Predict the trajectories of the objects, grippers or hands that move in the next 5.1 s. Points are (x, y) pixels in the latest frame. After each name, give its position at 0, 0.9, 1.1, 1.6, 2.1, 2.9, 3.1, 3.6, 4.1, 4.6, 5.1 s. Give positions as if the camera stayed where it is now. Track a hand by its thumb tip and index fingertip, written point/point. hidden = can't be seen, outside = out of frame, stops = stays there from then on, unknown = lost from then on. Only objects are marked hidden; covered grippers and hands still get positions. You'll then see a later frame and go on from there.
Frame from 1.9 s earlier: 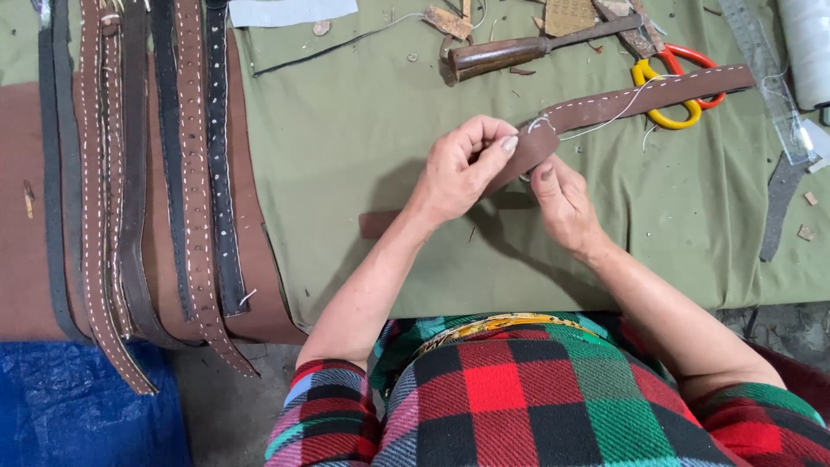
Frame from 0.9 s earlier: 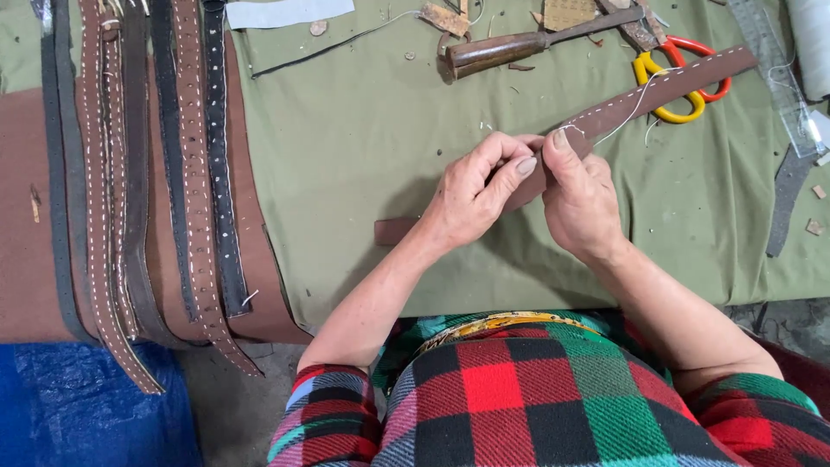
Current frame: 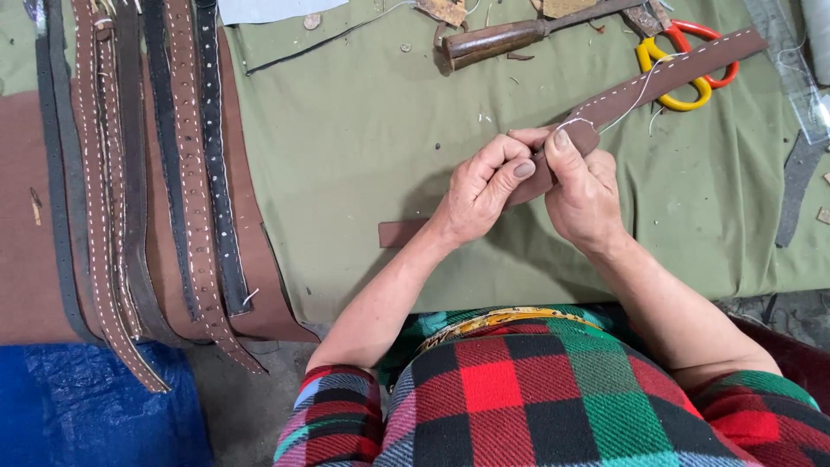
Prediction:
left hand: (533, 155)/(536, 169) (523, 172)/(521, 180) (521, 176)/(519, 180) (531, 184)/(521, 173) (525, 183)/(522, 164) (526, 173)/(527, 175) (531, 169)/(531, 169) (538, 180)/(529, 173) (518, 171)/(526, 173) (518, 168)/(523, 173) (533, 165)/(533, 168)
right hand: (555, 126)/(521, 137) (544, 140)/(518, 168) (540, 139)/(517, 171) (548, 143)/(518, 182) (548, 143)/(507, 159) (532, 141)/(498, 150) (532, 137)/(498, 149) (545, 145)/(512, 148) (537, 146)/(509, 143) (545, 139)/(514, 141) (550, 141)/(518, 140)

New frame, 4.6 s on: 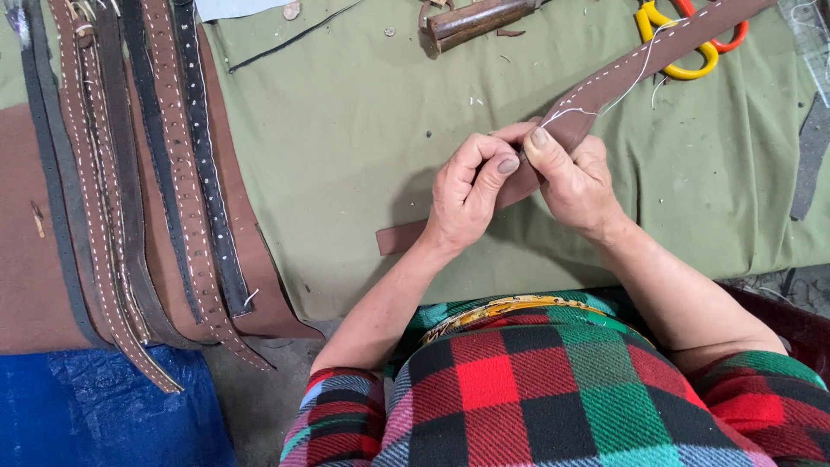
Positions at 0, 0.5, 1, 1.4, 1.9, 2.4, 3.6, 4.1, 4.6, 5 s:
brown leather strap with white stitching: (568, 127) (569, 132) (551, 141) (544, 130) (546, 119) (550, 120) (568, 108) (571, 114) (578, 112) (572, 107)
left hand: (508, 156)/(514, 161) (521, 153)/(523, 156) (507, 167)/(514, 168) (497, 158)/(504, 163) (489, 157)/(491, 161) (493, 157)/(500, 161) (518, 164)/(516, 165) (511, 155)/(511, 161) (521, 139)/(520, 148) (507, 147)/(510, 142)
right hand: (536, 124)/(504, 127) (542, 125)/(508, 125) (520, 140)/(491, 138) (509, 128)/(476, 136) (507, 122)/(477, 126) (516, 119)/(480, 131) (522, 109)/(486, 112) (529, 115)/(493, 119) (535, 106)/(498, 120) (528, 104)/(492, 117)

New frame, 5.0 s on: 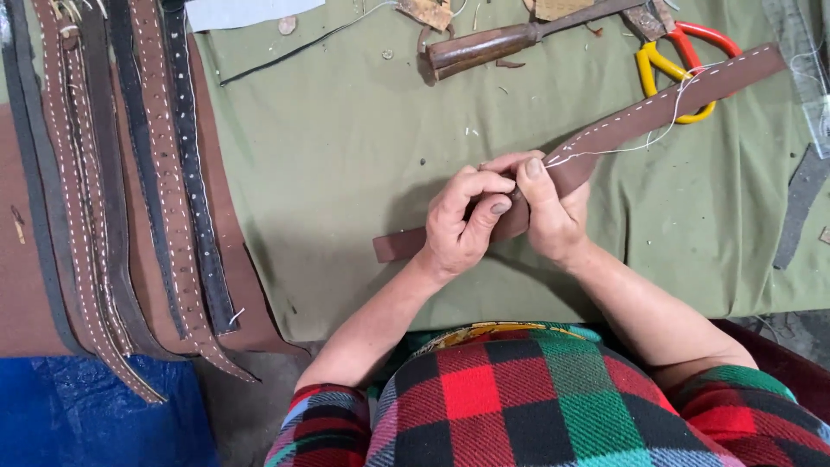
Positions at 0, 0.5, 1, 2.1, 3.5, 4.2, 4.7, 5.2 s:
brown leather strap with white stitching: (568, 166) (538, 145) (520, 165) (510, 146) (516, 153) (526, 196) (545, 189) (560, 189)
wooden-handled stitching awl: hidden hidden (498, 254) (506, 239) (509, 238) hidden hidden hidden
left hand: (500, 199)/(504, 191) (492, 175)/(479, 127) (467, 168)/(472, 154) (459, 156)/(469, 168) (469, 166)/(479, 159) (486, 222)/(489, 204) (504, 228)/(508, 210) (515, 234)/(515, 234)
right hand: (524, 160)/(487, 167) (515, 142)/(502, 190) (478, 167)/(471, 206) (496, 224)/(486, 190) (493, 207)/(482, 180) (513, 211)/(507, 223) (530, 206)/(491, 175) (523, 194)/(499, 191)

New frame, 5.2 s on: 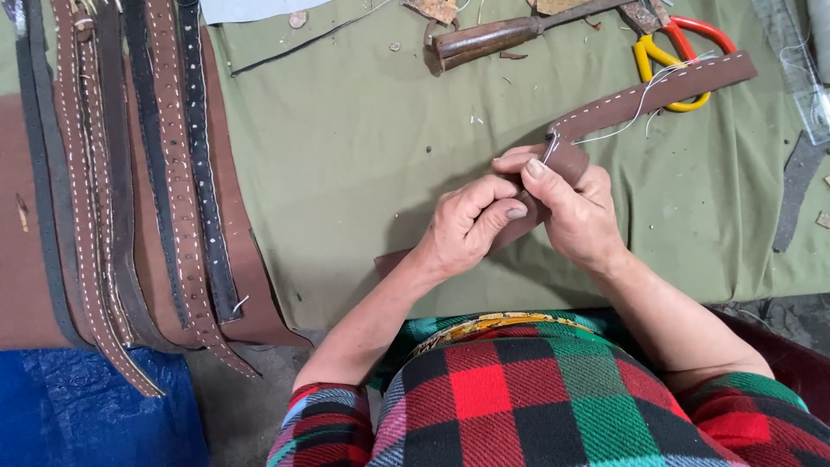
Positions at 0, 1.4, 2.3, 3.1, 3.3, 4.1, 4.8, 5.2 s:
brown leather strap with white stitching: (565, 156) (580, 149) (572, 136) (531, 119) (527, 116) (509, 95) (502, 90) (499, 95)
wooden-handled stitching awl: hidden hidden hidden (536, 181) (538, 183) (522, 147) (524, 131) (522, 140)
left hand: (523, 201)/(522, 203) (532, 187)/(523, 200) (525, 173)/(506, 192) (492, 147)/(497, 144) (500, 138)/(495, 115) (475, 106)/(473, 98) (470, 104)/(469, 95) (468, 108)/(468, 100)
right hand: (530, 161)/(506, 162) (545, 158)/(516, 149) (532, 138)/(502, 144) (544, 186)/(522, 196) (545, 190)/(525, 192) (531, 154)/(515, 147) (510, 153)/(514, 118) (513, 158)/(513, 124)

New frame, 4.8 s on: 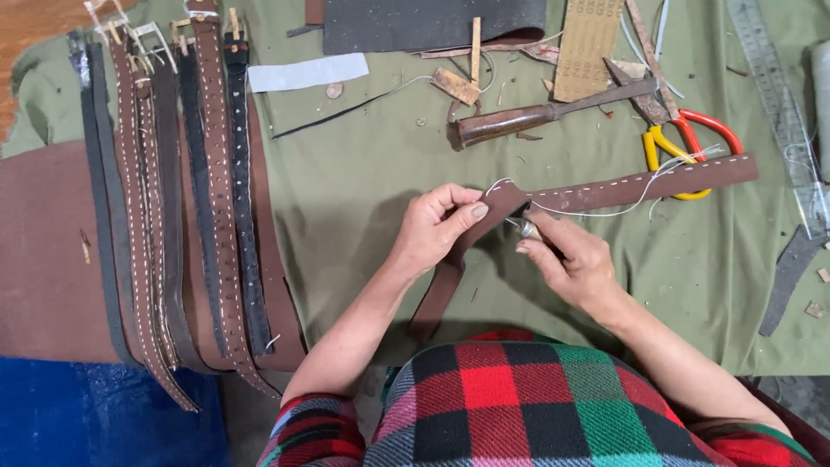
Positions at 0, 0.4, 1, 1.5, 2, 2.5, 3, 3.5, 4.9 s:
wooden-handled stitching awl: (529, 230) (527, 234) (520, 237) (518, 242) (518, 242) (519, 241) (516, 241) (514, 239) (514, 247)
white thread: (603, 214) (603, 214) (603, 214) (603, 214) (591, 214) (580, 195) (572, 186) stops
left hand: (482, 207)/(481, 197) (480, 208)/(481, 198) (478, 213)/(478, 203) (478, 217)/(479, 209) (503, 194)/(498, 197) (474, 181)/(476, 185) (469, 190)/(471, 197) (471, 205)/(468, 205) (458, 209)/(456, 213)
right hand: (516, 247)/(521, 217) (518, 248)/(520, 219) (516, 248)/(512, 231) (509, 253)/(507, 231) (513, 249)/(514, 234) (517, 249)/(508, 241) (517, 248)/(508, 242) (514, 248)/(507, 243) (513, 257)/(507, 250)

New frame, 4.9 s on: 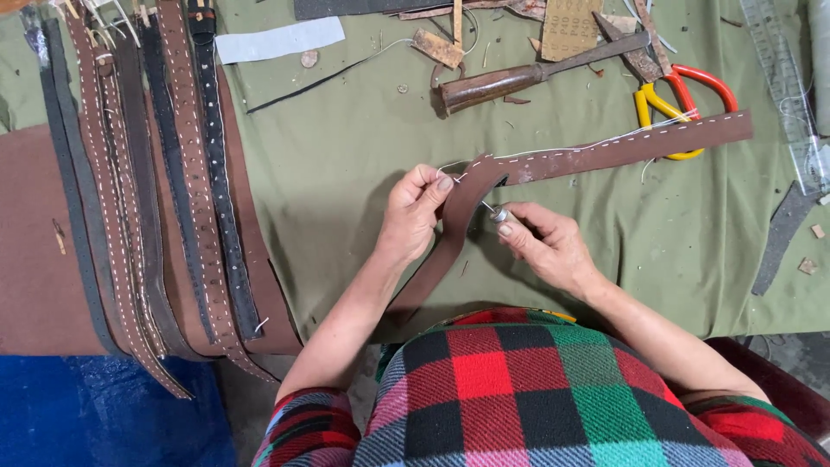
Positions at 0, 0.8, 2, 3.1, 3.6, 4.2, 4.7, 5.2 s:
brown leather strap with white stitching: (495, 171) (492, 169) (503, 176) (500, 172) (497, 170) (497, 165) (489, 155) (484, 155)
wooden-handled stitching awl: (504, 217) (499, 217) (512, 222) (500, 218) (500, 218) (502, 236) (501, 221) (496, 205)
left hand: (445, 180)/(444, 185) (454, 186)/(444, 190) (465, 187)/(449, 192) (453, 176)/(450, 179) (482, 208)/(481, 187) (475, 199)/(470, 188) (469, 176)/(473, 162) (460, 173)/(464, 164)
right hand: (504, 226)/(497, 220) (500, 220)/(491, 221) (520, 234)/(501, 226) (502, 223)/(489, 237) (495, 230)/(492, 225) (503, 220)/(484, 235) (499, 210)/(479, 221) (491, 213)/(476, 208)

